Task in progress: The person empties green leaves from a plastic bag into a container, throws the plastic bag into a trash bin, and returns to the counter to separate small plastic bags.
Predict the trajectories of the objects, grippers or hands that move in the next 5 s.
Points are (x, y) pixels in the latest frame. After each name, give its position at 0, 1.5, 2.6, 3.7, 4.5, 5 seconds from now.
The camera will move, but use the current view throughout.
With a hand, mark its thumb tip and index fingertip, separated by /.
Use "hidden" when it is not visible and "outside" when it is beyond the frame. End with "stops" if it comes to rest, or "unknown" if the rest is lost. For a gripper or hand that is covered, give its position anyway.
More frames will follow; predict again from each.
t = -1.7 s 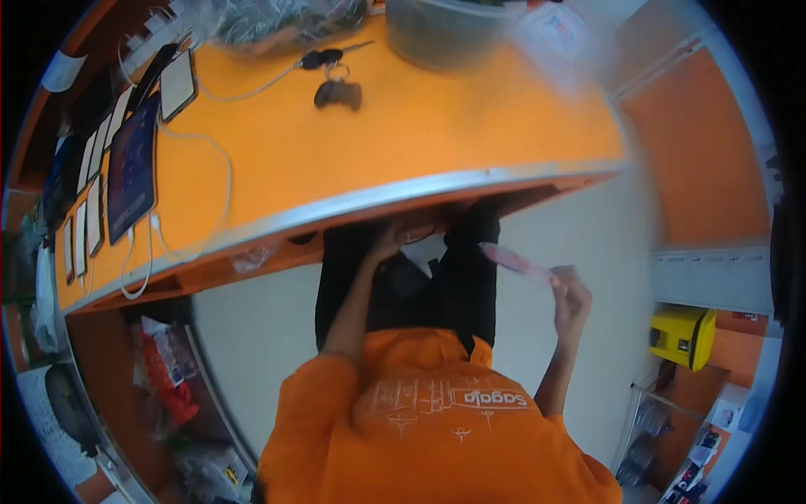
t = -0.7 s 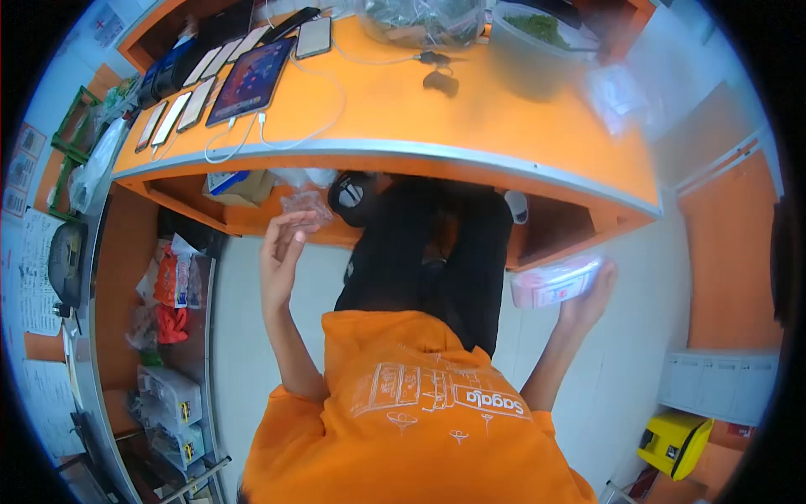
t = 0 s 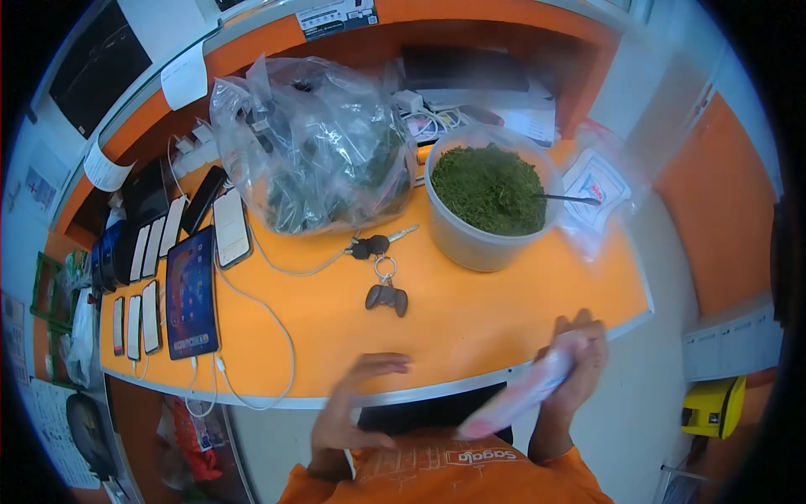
stack of small clear zip bags: (519, 394) (285, 372) (299, 359) (284, 360) (266, 400) (295, 387)
left hand: (404, 439)/(398, 368) (297, 405)/(299, 399) (310, 400)/(312, 404) (335, 405)/(332, 403) (299, 387)/(259, 378) (329, 377)/(275, 359)
right hand: (578, 338)/(565, 342) (286, 414)/(303, 414) (325, 400)/(325, 388) (322, 383)/(319, 370) (289, 413)/(284, 391) (312, 408)/(299, 381)

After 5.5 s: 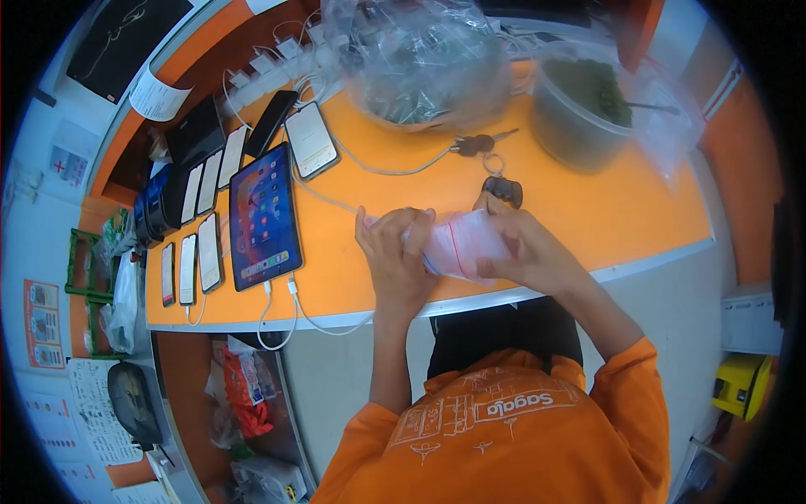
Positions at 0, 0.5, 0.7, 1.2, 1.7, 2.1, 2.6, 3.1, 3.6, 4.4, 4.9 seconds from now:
stack of small clear zip bags: (463, 244) (486, 197) (497, 149) (441, 192) (452, 185) stops
clear plastic wrapper with red print: hidden hidden (475, 216) (483, 264) (470, 248) stops
single small clear zip bag: hidden hidden hidden hidden hidden hidden hidden hidden (481, 254) (543, 264) (521, 291)
plastic tub of chopped green leaves with spoon: (582, 108) (582, 108) (582, 108) (582, 108) (584, 99) (586, 135) (589, 162) stops
left hand: (439, 245)/(430, 212) (413, 227)/(373, 208) (389, 239)/(359, 225) (485, 294)/(488, 265) (465, 274)/(455, 247) (472, 248)/(468, 219) (451, 232)/(453, 214) (443, 230)/(446, 223) (481, 272)/(480, 270) (530, 294)/(519, 275) (511, 305)/(510, 290)
right hand: (472, 275)/(465, 251) (518, 212)/(505, 192) (517, 167)/(512, 141) (473, 217)/(463, 209) (577, 150)/(589, 131) (628, 189)/(630, 183) (628, 262)/(635, 226) (567, 306)/(566, 277) (522, 279)/(511, 254) (527, 301)/(525, 287) (523, 308)/(518, 303)

